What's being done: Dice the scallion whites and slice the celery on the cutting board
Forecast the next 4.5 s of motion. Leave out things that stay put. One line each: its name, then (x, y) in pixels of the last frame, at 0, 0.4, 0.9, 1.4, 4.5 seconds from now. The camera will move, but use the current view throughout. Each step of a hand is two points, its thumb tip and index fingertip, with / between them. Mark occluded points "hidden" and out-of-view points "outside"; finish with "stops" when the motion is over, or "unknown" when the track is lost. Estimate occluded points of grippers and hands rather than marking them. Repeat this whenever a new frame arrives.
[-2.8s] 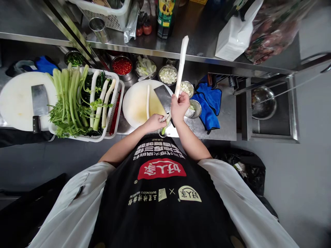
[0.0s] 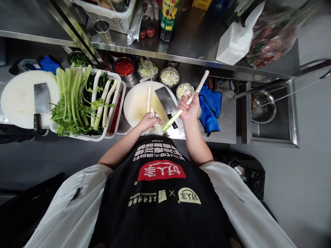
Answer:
thin strip of scallion skin: (154, 117) (159, 121) (160, 123) (159, 123) hidden
left hand: (160, 120)/(157, 121) (166, 125)/(164, 125) (163, 129)/(163, 129) (164, 128)/(164, 128) unknown
right hand: (197, 88)/(187, 93) (189, 87)/(181, 92) (187, 88)/(179, 91) (187, 86)/(176, 91) unknown

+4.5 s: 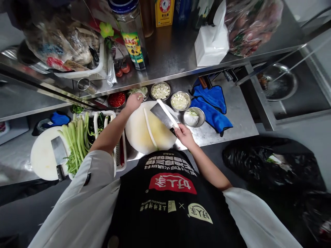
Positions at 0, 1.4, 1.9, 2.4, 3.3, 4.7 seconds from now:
straight white scallion stalk: hidden (156, 139) (155, 140) (154, 138) (164, 149) (159, 135)
thin strip of scallion skin: hidden hidden hidden hidden (136, 131) (138, 137)

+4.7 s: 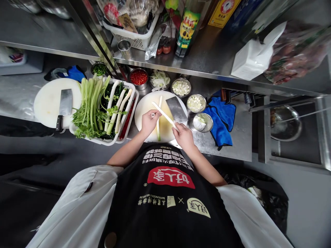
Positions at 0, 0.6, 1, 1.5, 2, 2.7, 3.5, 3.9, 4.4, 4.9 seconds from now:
straight white scallion stalk: (170, 121) (170, 122) (170, 122) (171, 123) (172, 134) (171, 128) (171, 129) (172, 134) (175, 131) (194, 113)
thin strip of scallion skin: (153, 114) (154, 116) (152, 116) (137, 107) (149, 112) (151, 114) (151, 115) (149, 113) (146, 112) (167, 121)
left hand: (160, 112)/(160, 114) (158, 114)/(158, 114) (155, 115)/(156, 115) (144, 103)/(141, 107) (159, 112)/(158, 111) (159, 114)/(158, 116) (158, 115)/(157, 116) (155, 113)/(152, 113) (149, 107)/(145, 106) (176, 121)/(173, 121)
right hand: (173, 128)/(172, 123) (173, 129)/(172, 124) (173, 129)/(172, 125) (174, 130)/(172, 128) (170, 133)/(169, 135) (170, 131)/(168, 131) (169, 131)/(168, 133) (170, 137)/(166, 137) (176, 132)/(169, 135) (194, 111)/(187, 111)

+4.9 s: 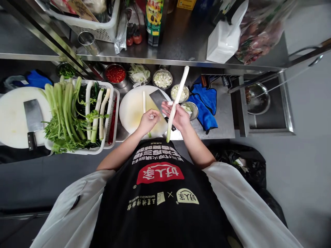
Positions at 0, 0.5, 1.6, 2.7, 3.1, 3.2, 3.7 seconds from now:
straight white scallion stalk: (175, 104) (179, 100) (192, 104) (184, 102) (185, 101) (189, 100) (204, 110)
thin strip of scallion skin: (152, 117) (166, 112) (129, 120) (160, 117) (157, 108) (150, 104) hidden
left hand: (160, 116)/(158, 116) (168, 112)/(169, 114) (133, 113)/(130, 118) (166, 112)/(161, 114) (159, 97)/(155, 100) (153, 95)/(149, 97) (165, 123)/(165, 123)
right hand: (175, 102)/(169, 104) (172, 103)/(168, 100) (202, 95)/(194, 93) (195, 93)/(182, 95) (189, 91)/(179, 99) (190, 93)/(181, 101) (200, 110)/(193, 114)

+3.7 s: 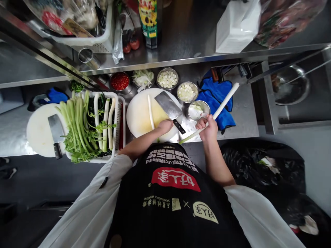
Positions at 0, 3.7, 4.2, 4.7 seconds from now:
straight white scallion stalk: (213, 118) (143, 133) stops
curved white scallion stalk: (151, 116) (153, 125) (151, 133) (157, 131)
left hand: (172, 126)/(172, 126) (132, 118)/(135, 115) (134, 122)/(136, 121) (134, 124)/(136, 123)
right hand: (209, 114)/(201, 117) (165, 133)/(163, 131) unknown

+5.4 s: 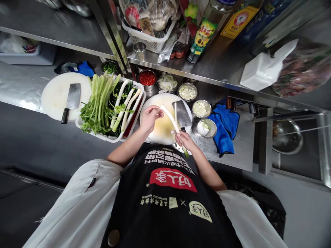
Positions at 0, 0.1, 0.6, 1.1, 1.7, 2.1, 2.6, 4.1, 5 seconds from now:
curved white scallion stalk: (175, 126) (176, 126) (173, 128) (172, 127) (188, 119) (178, 126) (176, 126) (173, 128) (192, 118)
wide strip of scallion skin: hidden hidden (162, 110) (161, 115) (160, 127) (162, 124) (169, 122) (160, 112) (173, 118)
left hand: (161, 108)/(159, 110) (162, 109)/(159, 111) (161, 109)/(158, 112) (160, 112)/(157, 114) (157, 117)/(151, 122) (164, 117)/(165, 117) (173, 120)/(172, 121) (162, 112)/(162, 114) (168, 114)/(165, 119)
right hand: (176, 134)/(172, 134) (176, 133)/(172, 135) (172, 136)/(170, 136) (173, 135)/(172, 133) (184, 128)/(183, 127) (178, 134)/(177, 135) (176, 135)/(174, 131) (175, 137)/(173, 134) (191, 122)/(185, 126)

